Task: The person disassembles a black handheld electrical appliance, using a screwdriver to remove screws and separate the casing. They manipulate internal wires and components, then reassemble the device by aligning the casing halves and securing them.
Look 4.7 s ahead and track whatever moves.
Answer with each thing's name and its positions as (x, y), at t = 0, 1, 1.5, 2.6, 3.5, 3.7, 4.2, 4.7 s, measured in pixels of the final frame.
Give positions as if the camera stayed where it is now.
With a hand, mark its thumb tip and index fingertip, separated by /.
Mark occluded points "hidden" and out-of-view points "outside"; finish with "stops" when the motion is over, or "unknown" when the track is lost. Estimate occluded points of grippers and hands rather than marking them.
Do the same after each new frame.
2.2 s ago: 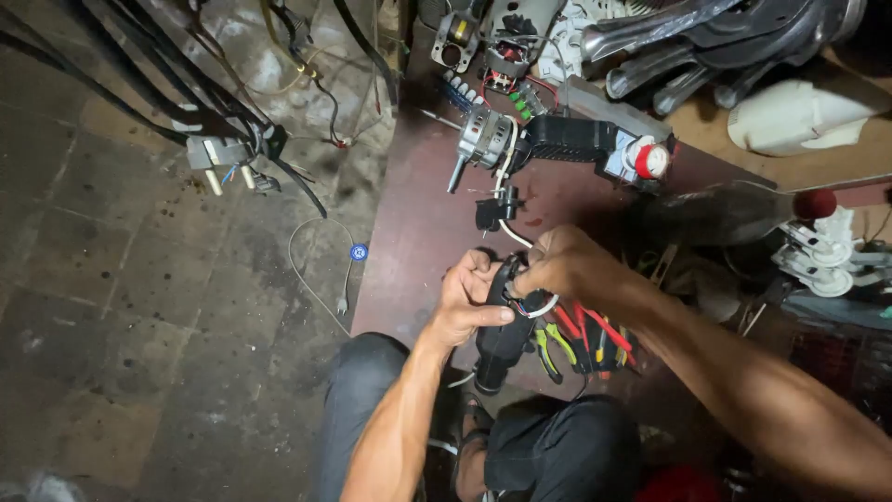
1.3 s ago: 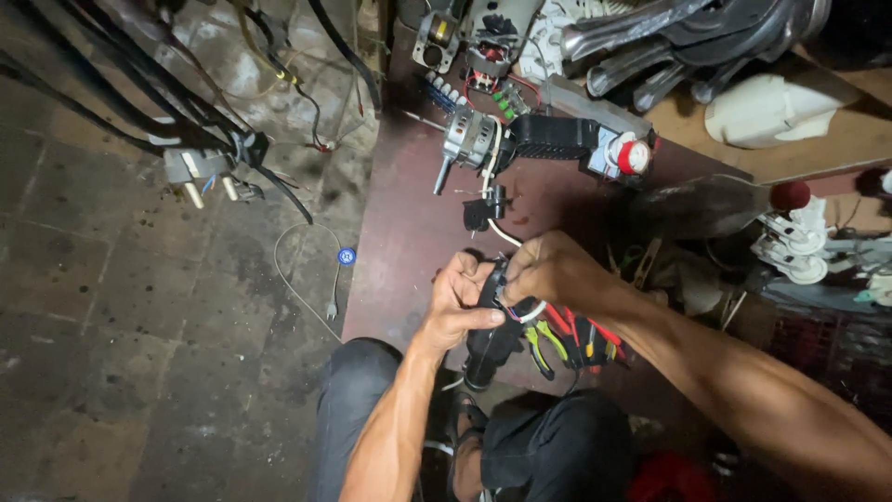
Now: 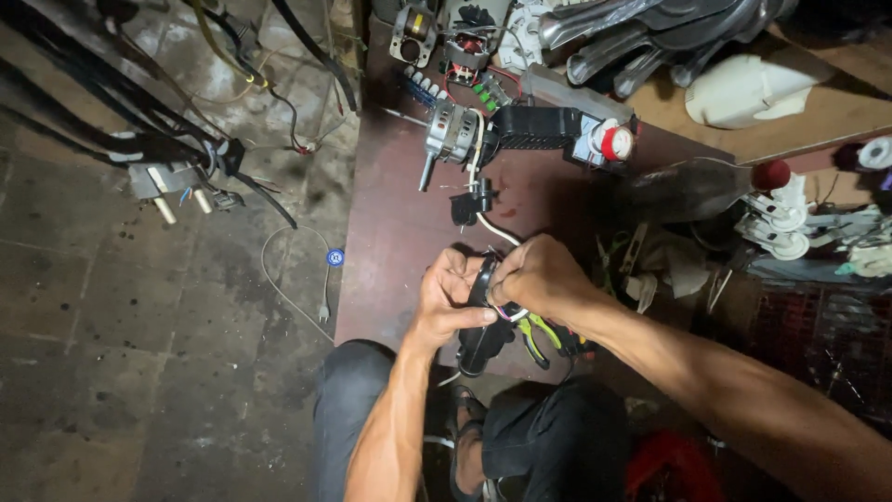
black plastic appliance housing: (484, 321) (483, 316) (481, 316) (485, 307) (493, 303) (494, 299) stops
small gray metal piece: hidden hidden hidden hidden (526, 296) (536, 294) (552, 315) (573, 259)
left hand: (494, 316)/(460, 272) (503, 322)/(468, 277) (503, 322)/(466, 277) (512, 324)/(471, 285) (514, 325)/(472, 284) (506, 312)/(462, 282) (505, 313)/(464, 279) (506, 331)/(464, 279)
right hand: (482, 302)/(487, 282) (496, 307)/(505, 290) (493, 307)/(506, 291) (505, 288)/(515, 285) (531, 296)/(549, 284) (546, 319)/(576, 342) (548, 335)/(581, 365) (574, 268)/(595, 280)

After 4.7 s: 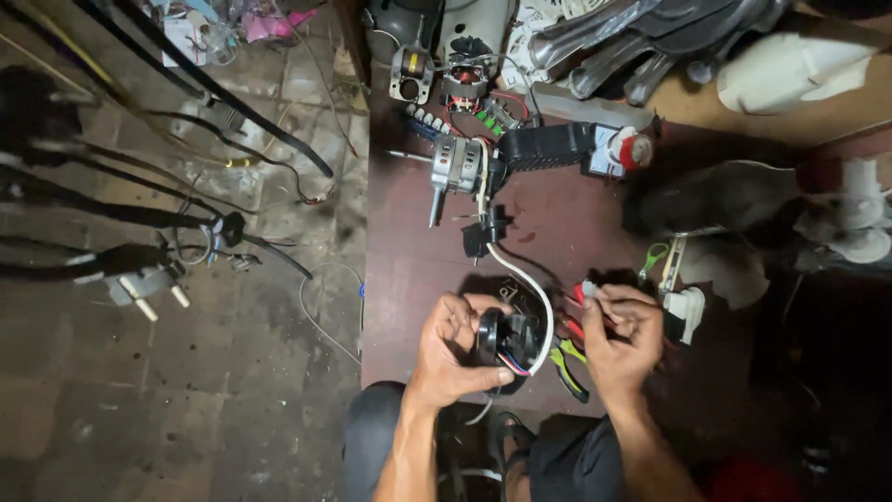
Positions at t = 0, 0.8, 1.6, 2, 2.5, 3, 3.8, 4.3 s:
black plastic appliance housing: (505, 342) (418, 333) (503, 382) (528, 376) (518, 373) (445, 361) (435, 456) (465, 454)
small gray metal piece: (588, 289) (553, 282) hidden hidden hidden hidden hidden hidden
left hand: (512, 380)/(465, 325) (424, 282)/(431, 286) (499, 343)/(474, 323) (539, 354)/(503, 324) (506, 320)/(503, 332) (403, 314)/(429, 317) (410, 477)/(425, 475) outside
right hand: (591, 298)/(615, 310) (553, 292)/(565, 285) (558, 286)/(552, 295) (523, 325)/(523, 319) (539, 291)/(524, 290) (514, 381)/(507, 375) (476, 478)/(441, 492) (508, 478)/(469, 486)

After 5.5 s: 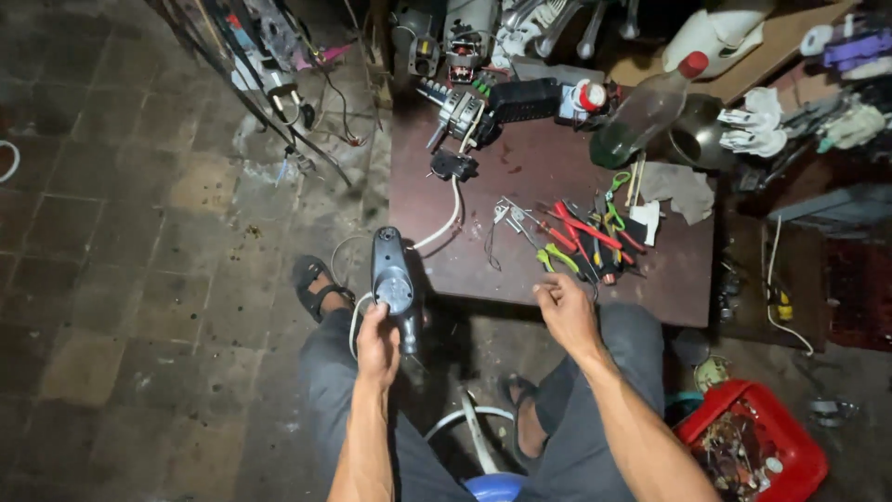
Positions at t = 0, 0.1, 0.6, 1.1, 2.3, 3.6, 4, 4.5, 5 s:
black plastic appliance housing: (394, 286) (403, 281) (441, 277) (417, 272) (445, 267) (427, 266) (425, 265) stops
small gray metal piece: hidden hidden hidden hidden hidden hidden hidden (502, 231) (524, 223)
red-handled screwdriver: (553, 234) (553, 234) (553, 234) (553, 234) (552, 264) hidden (565, 241) stops
left hand: (394, 298)/(396, 298) (400, 293)/(396, 302) (445, 300)/(435, 273) (384, 276)/(431, 269) (416, 261)/(454, 266) (401, 259)/(435, 263) (401, 259)/(433, 263) (398, 262)/(432, 264) (395, 259)/(426, 264)
right hand: (536, 289)/(542, 280) (539, 279)/(546, 267) (536, 265)/(549, 245) (562, 243)/(564, 238) (556, 281)/(559, 268) (514, 218)/(523, 215) (500, 237)/(503, 238) (499, 237)/(506, 231) (529, 223)/(530, 224)

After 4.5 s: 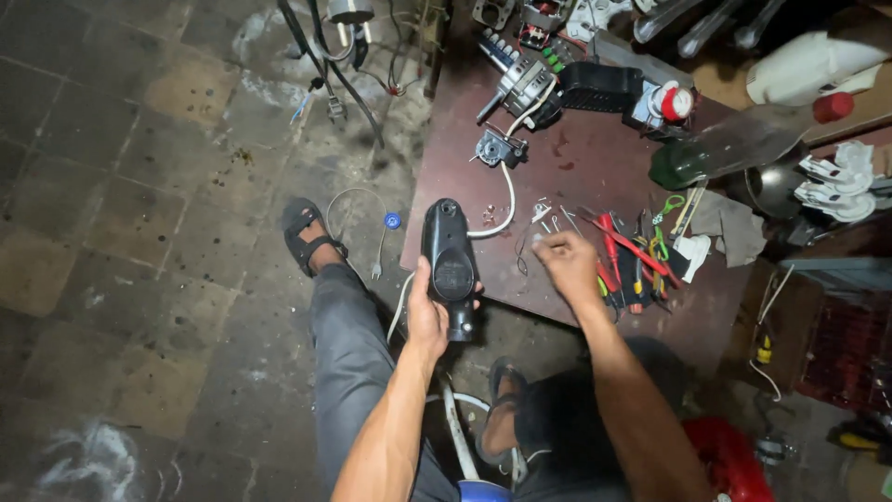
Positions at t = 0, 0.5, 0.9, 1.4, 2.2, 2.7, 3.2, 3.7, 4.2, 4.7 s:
black plastic appliance housing: (450, 268) (448, 265) (448, 266) (447, 265) (480, 283) (473, 289) (483, 296) (471, 290) (472, 288) (474, 283)
small gray metal piece: (538, 241) (567, 241) (539, 251) (555, 239) (547, 258) (547, 266) stops
red-handled screwdriver: (599, 265) (599, 265) (599, 265) (599, 265) (599, 265) (599, 265) (599, 265) (599, 265) (595, 261) (579, 335)
left hand: (426, 257)/(461, 266) (424, 253)/(455, 265) (423, 255)/(457, 265) (422, 255)/(456, 265) (454, 268)/(488, 272) (456, 279)/(481, 275) (466, 303)/(489, 296) (440, 290)/(481, 299) (442, 286)/(478, 296) (448, 285)/(463, 293)
right hand: (534, 247)/(543, 242) (572, 242)/(574, 244) (531, 258)/(536, 245) (554, 248)/(562, 229) (546, 260)/(546, 251) (526, 343)/(523, 325) (483, 377)/(500, 342) (584, 300)/(601, 286) (594, 263)/(596, 265) (585, 356)/(577, 339)

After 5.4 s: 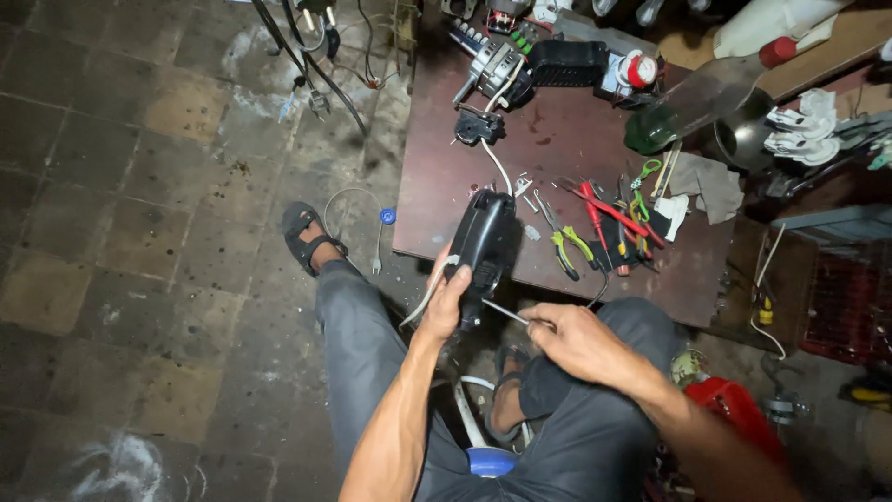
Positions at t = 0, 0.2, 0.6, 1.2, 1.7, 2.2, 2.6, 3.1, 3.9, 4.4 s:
black plastic appliance housing: (481, 251) (474, 248) (481, 249) (483, 249) (479, 253) (477, 255) (484, 253) (504, 243) (494, 242) (492, 243)
red-handled screwdriver: (532, 323) (536, 328) (528, 320) (533, 333) (541, 306) (532, 288) (553, 262) (581, 257) (568, 252) (565, 251)
left hand: (473, 270)/(467, 239) (474, 267)/(468, 231) (464, 262)/(461, 231) (465, 263)/(475, 246) (462, 259)/(470, 249) (463, 259)/(470, 259) (489, 252)/(479, 248) (510, 225)/(478, 231) (498, 225)/(487, 233) (495, 228)/(485, 235)
right hand: (532, 329)/(521, 319) (524, 310)/(519, 329) (523, 321)/(512, 311) (517, 316)/(509, 331) (522, 316)/(534, 291) (530, 296)/(537, 294) (551, 265)/(559, 267) (566, 254)/(555, 262) (562, 259)/(545, 253) (559, 261)/(550, 252)

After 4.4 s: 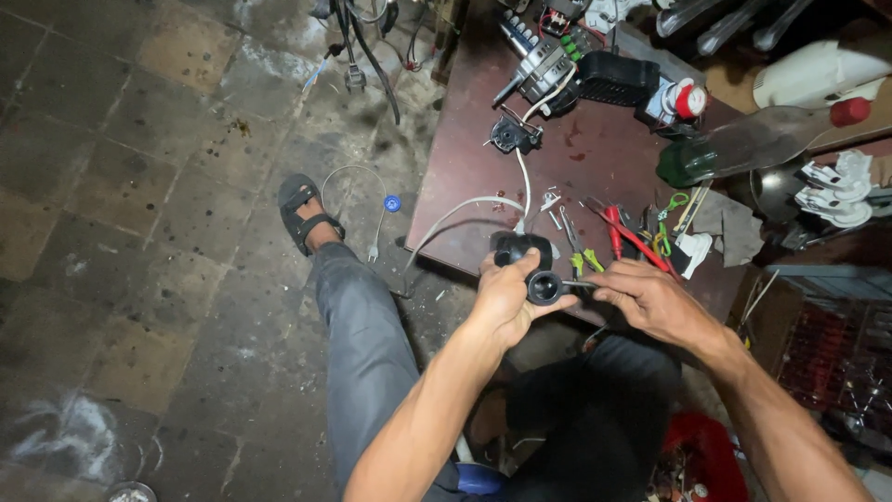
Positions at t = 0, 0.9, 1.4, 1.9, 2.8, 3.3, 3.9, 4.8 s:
black plastic appliance housing: (527, 265) (514, 272) (515, 272) (515, 271) (518, 273) (516, 259) (526, 244) (529, 249)
red-handled screwdriver: (605, 286) (593, 294) (588, 287) (590, 287) (592, 292) (592, 283) (579, 276) (591, 283)
left hand: (534, 250)/(519, 254) (519, 262)/(506, 263) (523, 259)/(512, 261) (520, 260)/(511, 262) (521, 263)/(509, 268) (523, 247)/(505, 247) (537, 233)/(498, 226) (548, 258)/(510, 248)
right hand: (597, 295)/(587, 283) (581, 307)/(600, 299) (575, 287)/(590, 295) (567, 296)/(582, 295) (560, 300)/(580, 299) (559, 288)/(560, 283) (559, 276)/(549, 265) (550, 284)/(553, 286)

